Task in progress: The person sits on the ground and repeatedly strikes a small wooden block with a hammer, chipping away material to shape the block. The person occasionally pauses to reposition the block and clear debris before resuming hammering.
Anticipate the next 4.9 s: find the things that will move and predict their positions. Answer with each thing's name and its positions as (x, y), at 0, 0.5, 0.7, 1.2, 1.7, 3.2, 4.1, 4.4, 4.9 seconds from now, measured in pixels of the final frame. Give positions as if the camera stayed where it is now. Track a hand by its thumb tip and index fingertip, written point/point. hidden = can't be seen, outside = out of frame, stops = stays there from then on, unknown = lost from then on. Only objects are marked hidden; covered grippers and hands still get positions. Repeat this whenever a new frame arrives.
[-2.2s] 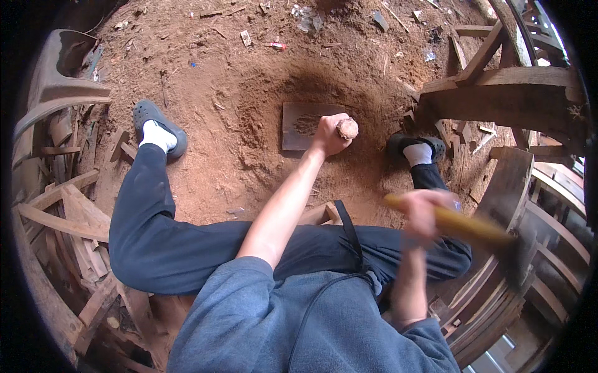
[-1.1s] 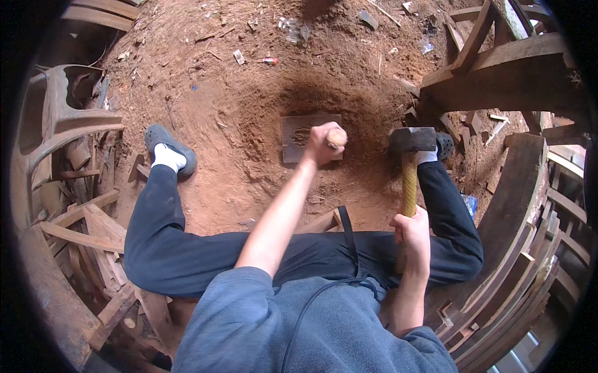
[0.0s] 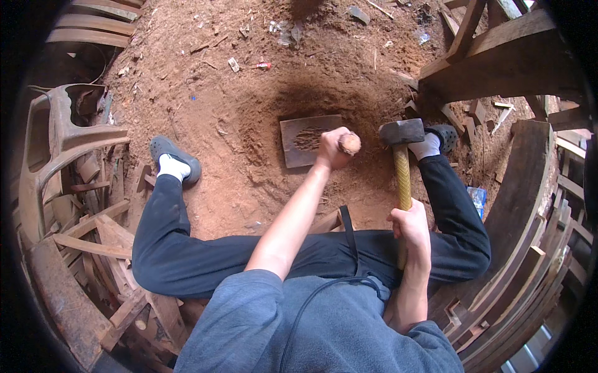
hammer with yellow handle: (402, 164) (410, 171) (412, 171) (405, 171) (404, 171) (396, 169) (397, 169) (395, 166) (343, 158)
chisel with wooden handle: (348, 144) (288, 133) (319, 138) (319, 134) (333, 139) (288, 117) (287, 120) (302, 124) (315, 132)
left hand: (352, 145)/(348, 140) (314, 148)/(306, 136) (332, 147)/(329, 140) (331, 145)/(332, 137) (337, 146)/(336, 139) (303, 135)/(303, 122) (303, 129)/(301, 118) (312, 130)/(313, 121) (330, 134)/(328, 125)
right hand: (391, 215)/(397, 213) (395, 215)/(401, 214) (396, 215)/(401, 214) (392, 215)/(397, 214) (391, 215)/(396, 212) (387, 215)/(391, 213) (387, 214)/(393, 212) (388, 213)/(392, 211) (354, 201)/(359, 191)

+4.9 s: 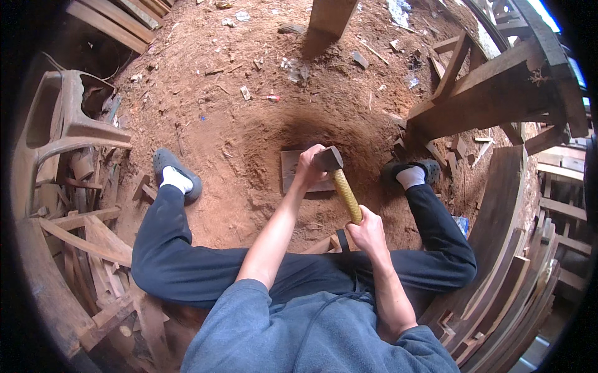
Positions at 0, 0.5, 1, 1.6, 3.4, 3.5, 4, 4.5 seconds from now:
hammer with yellow handle: (342, 185) (346, 183) (482, 239) (498, 246) (396, 192) (394, 195) (392, 194) (385, 198)
chisel with wooden handle: (317, 161) (322, 161) (330, 154) (331, 156) (332, 166) (333, 165) (352, 178) (314, 159)
left hand: (330, 164)/(329, 155) (334, 162)/(330, 155) (336, 154)/(332, 151) (335, 154)/(331, 152) (337, 164)/(334, 161) (338, 164)/(335, 160) (353, 174)/(348, 170) (331, 166)/(323, 159)
right hand: (350, 222)/(355, 214) (344, 221)/(350, 219) (398, 208)/(405, 213) (407, 214)/(415, 216) (380, 229)/(385, 231) (378, 231)/(384, 233) (378, 231)/(383, 232) (371, 234)/(378, 235)

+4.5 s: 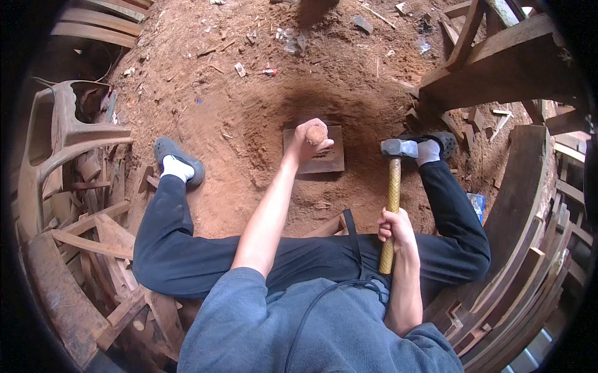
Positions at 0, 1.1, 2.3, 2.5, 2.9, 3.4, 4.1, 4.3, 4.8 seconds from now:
hammer with yellow handle: (395, 177) (393, 178) (384, 173) (366, 168) (357, 163) (431, 149) (500, 142) (535, 256) (542, 237)
chisel with wooden handle: (316, 135) (297, 129) (328, 136) (333, 135) (331, 135) (342, 132) stops
left hand: (335, 142)/(326, 134) (322, 127)/(311, 125) (345, 136)/(333, 130) (345, 138)/(338, 129) (345, 135)/(340, 128) stops
right hand: (380, 217)/(387, 218) (379, 218)/(385, 219) (374, 224)/(379, 224) (368, 220)/(371, 215) (354, 207)/(363, 206) (399, 203)/(410, 200) (436, 202)/(442, 199) (458, 222)/(472, 218) (465, 236)/(481, 242)

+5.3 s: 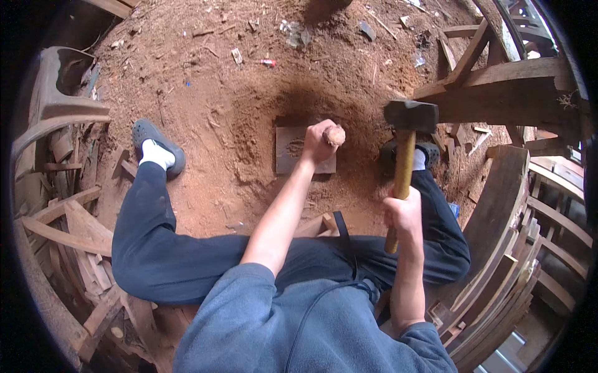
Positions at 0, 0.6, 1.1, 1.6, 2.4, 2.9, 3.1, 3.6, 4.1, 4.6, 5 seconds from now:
hammer with yellow handle: (406, 154) (401, 181) (405, 173) (398, 179) (398, 180) (396, 180) (395, 180) (392, 180) stops
chisel with wooden handle: (334, 137) (346, 145) (355, 160) (316, 127) (335, 143) (331, 143) (333, 143) (297, 123) (274, 124) stops
left hand: (341, 135)/(335, 133) (353, 145)/(349, 140) (359, 160)/(359, 156) (331, 141)/(326, 130) (336, 150)/(340, 139) (337, 142)/(337, 137) (335, 147)/(337, 139) (312, 127)/(305, 118) (290, 130)/(284, 119) stops
right hand: (386, 203)/(391, 203) (384, 225)/(389, 226) (389, 219)/(395, 219) (382, 222)/(387, 222) (381, 218)/(384, 220) (378, 219)/(383, 219) stops

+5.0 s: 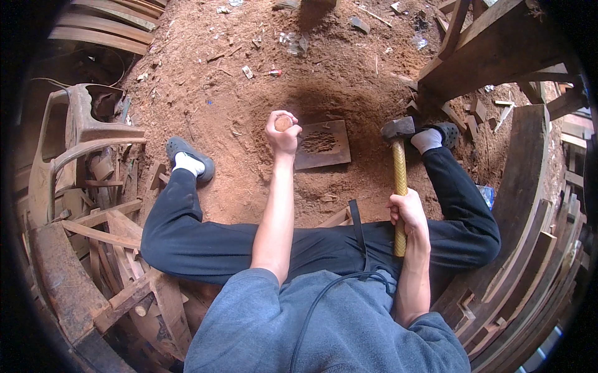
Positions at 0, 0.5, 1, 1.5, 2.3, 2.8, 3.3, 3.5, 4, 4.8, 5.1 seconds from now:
hammer with yellow handle: (399, 159) (396, 159) (340, 149) (336, 152) (316, 157) (325, 155) (332, 151) (359, 132) (355, 147) (357, 127) (536, 168)
chisel with wooden handle: (283, 123) (291, 122) (309, 126) (312, 128) (293, 134) (304, 130) (310, 128) (315, 128) (315, 126) (313, 129) (319, 129)
left hand: (296, 126)/(290, 116) (312, 123)/(300, 118) (322, 128)/(313, 122) (323, 127)/(319, 122) (321, 135)/(309, 131) (322, 131)/(314, 128) (320, 130)/(316, 123) (323, 127)/(317, 122) stops
right hand: (390, 202)/(395, 200) (388, 202)/(392, 203) (346, 201)/(348, 197) (335, 192)/(342, 188) (317, 192)/(330, 187) (321, 189)/(334, 188) (329, 187)/(338, 187) (352, 186)/(358, 184) (342, 171)/(344, 169) (353, 169)/(354, 168) (457, 171)/(478, 171)

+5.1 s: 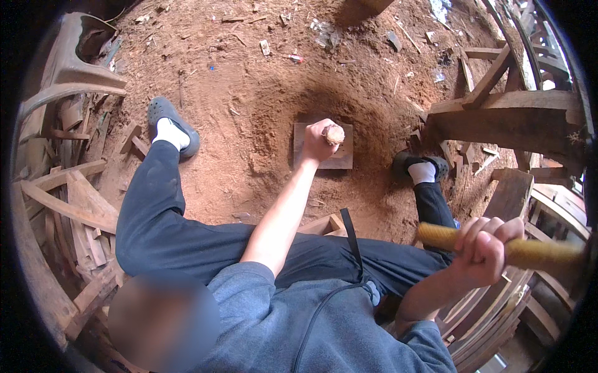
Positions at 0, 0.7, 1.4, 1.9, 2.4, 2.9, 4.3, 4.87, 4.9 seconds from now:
hammer with yellow handle: (533, 255) (495, 264) (409, 180) (405, 187) (401, 186) (399, 187) (395, 186) stops
chisel with wooden handle: (333, 135) (341, 140) (342, 146) (352, 173) (308, 129) (312, 129) (265, 109) (301, 124) (301, 121)
left hand: (339, 136)/(335, 132) (346, 139)/(341, 135) (346, 152)/(345, 141) (348, 174)/(352, 170) (331, 133)/(318, 131) (336, 132)/(325, 130) (286, 110)/(273, 106) (326, 123)/(316, 120) (326, 123)/(317, 120)
right hand: (484, 239)/(494, 240) (429, 215)/(437, 218) (387, 217)/(392, 218) (386, 219)/(390, 221) (383, 217)/(385, 218) (380, 218)/(383, 220) (377, 219)/(380, 220) stops

